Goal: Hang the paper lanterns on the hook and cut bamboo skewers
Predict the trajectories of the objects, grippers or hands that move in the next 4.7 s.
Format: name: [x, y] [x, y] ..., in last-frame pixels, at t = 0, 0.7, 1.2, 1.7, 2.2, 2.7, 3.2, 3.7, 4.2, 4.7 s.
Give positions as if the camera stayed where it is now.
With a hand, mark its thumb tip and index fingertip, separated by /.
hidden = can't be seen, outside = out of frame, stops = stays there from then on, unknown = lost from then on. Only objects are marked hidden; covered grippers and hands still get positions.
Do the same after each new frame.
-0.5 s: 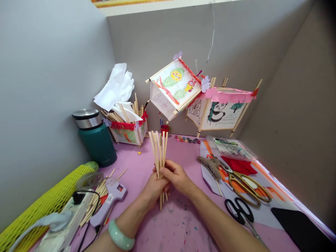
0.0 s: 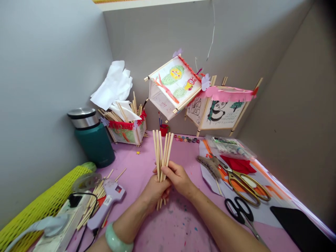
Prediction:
bundle of bamboo skewers: [161, 167] [162, 163] [162, 165] [165, 167] [164, 175] [165, 176] [165, 177] [166, 179] [163, 182] [161, 185]
single bamboo skewer: hidden hidden hidden hidden hidden hidden hidden [170, 172] [169, 182] [177, 190]
left hand: [174, 178]/[169, 189] [176, 179]/[174, 180] [175, 176]/[174, 171] [171, 175]/[171, 186] [169, 171]/[177, 184] [170, 173]/[178, 184] [173, 175]/[177, 184] [172, 174]/[178, 181] [168, 171]/[174, 179] [169, 174]/[171, 176]
right hand: [163, 167]/[156, 168] [160, 170]/[160, 169] [163, 167]/[161, 165] [168, 159]/[166, 158] [176, 148]/[171, 147] [173, 153]/[171, 149] [172, 152]/[172, 152] [175, 151]/[177, 154] [173, 153]/[174, 155] [175, 154]/[177, 157]

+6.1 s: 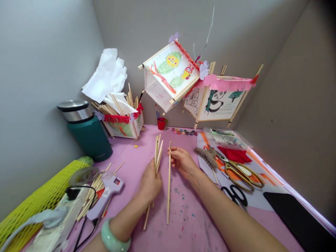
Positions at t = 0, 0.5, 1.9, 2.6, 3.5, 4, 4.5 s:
bundle of bamboo skewers: [154, 175] [160, 178] [161, 167] stops
single bamboo skewer: [169, 182] [170, 180] [139, 120] [132, 121] [130, 121] [134, 125] [173, 155]
left hand: [160, 173]/[162, 161] [168, 169]/[167, 171] [164, 180]/[163, 174] [164, 180]/[163, 173] [164, 180]/[163, 174] [163, 179]/[163, 171] [160, 170]/[163, 167]
right hand: [170, 154]/[169, 150] [171, 152]/[172, 151] [140, 116]/[141, 116] [132, 115]/[132, 117] [131, 116]/[132, 117] [136, 116]/[136, 116] [186, 136]/[186, 135]

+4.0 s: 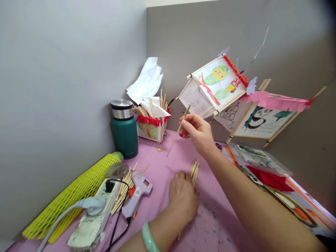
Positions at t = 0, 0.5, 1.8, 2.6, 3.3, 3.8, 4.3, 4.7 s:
single bamboo skewer: [178, 130] [212, 167] [189, 201] [189, 204] [199, 207] [202, 175] [198, 161] [209, 168]
left hand: [194, 189]/[192, 181] [191, 180]/[193, 177] [198, 172]/[201, 166] [202, 175]/[207, 173] [202, 174]/[202, 172] [184, 164]/[183, 165] [182, 162]/[180, 162] [193, 167]/[200, 171]
right hand: [183, 122]/[182, 122] [231, 150]/[229, 149] [199, 171]/[200, 178] [206, 163]/[206, 167] [204, 163]/[200, 168] [201, 173]/[194, 164] [211, 160]/[202, 159] [222, 155]/[218, 160]

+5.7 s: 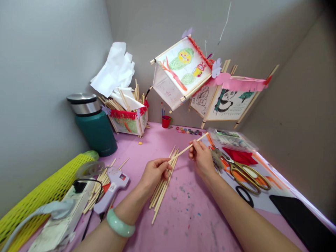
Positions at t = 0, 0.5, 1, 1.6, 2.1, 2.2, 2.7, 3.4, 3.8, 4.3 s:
single bamboo skewer: [186, 148] [186, 148] [190, 146] [192, 143] [151, 118] [149, 117] [145, 118] [141, 119] stops
left hand: [171, 163]/[173, 162] [173, 162]/[175, 165] [169, 160]/[170, 165] [163, 157]/[166, 161] [162, 160]/[164, 160] [162, 160]/[164, 160] [162, 162]/[165, 161] stops
right hand: [193, 140]/[191, 144] [188, 142]/[186, 147] [194, 140]/[191, 144] [192, 140]/[189, 142] [148, 118]/[149, 123] [146, 117]/[147, 121] [142, 117]/[144, 121] [140, 120]/[141, 125] [139, 119]/[141, 122] [141, 114]/[140, 116]

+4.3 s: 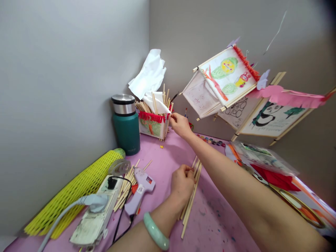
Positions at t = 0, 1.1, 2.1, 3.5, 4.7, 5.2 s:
single bamboo skewer: [169, 122] [201, 153] [192, 196] [186, 196] [186, 200] [186, 205]
gray-brown sandpaper piece: [252, 174] [252, 174] [252, 174] [252, 174] [250, 171] [222, 149]
left hand: [190, 172]/[195, 173] [190, 166]/[191, 167] [203, 171]/[207, 179] [195, 167]/[200, 175] [192, 169]/[196, 177] [195, 172]/[198, 179]
right hand: [170, 118]/[168, 120] [212, 135]/[207, 134] [203, 162]/[198, 165] [202, 164]/[199, 169] [245, 175]/[248, 175] [218, 153]/[222, 151]

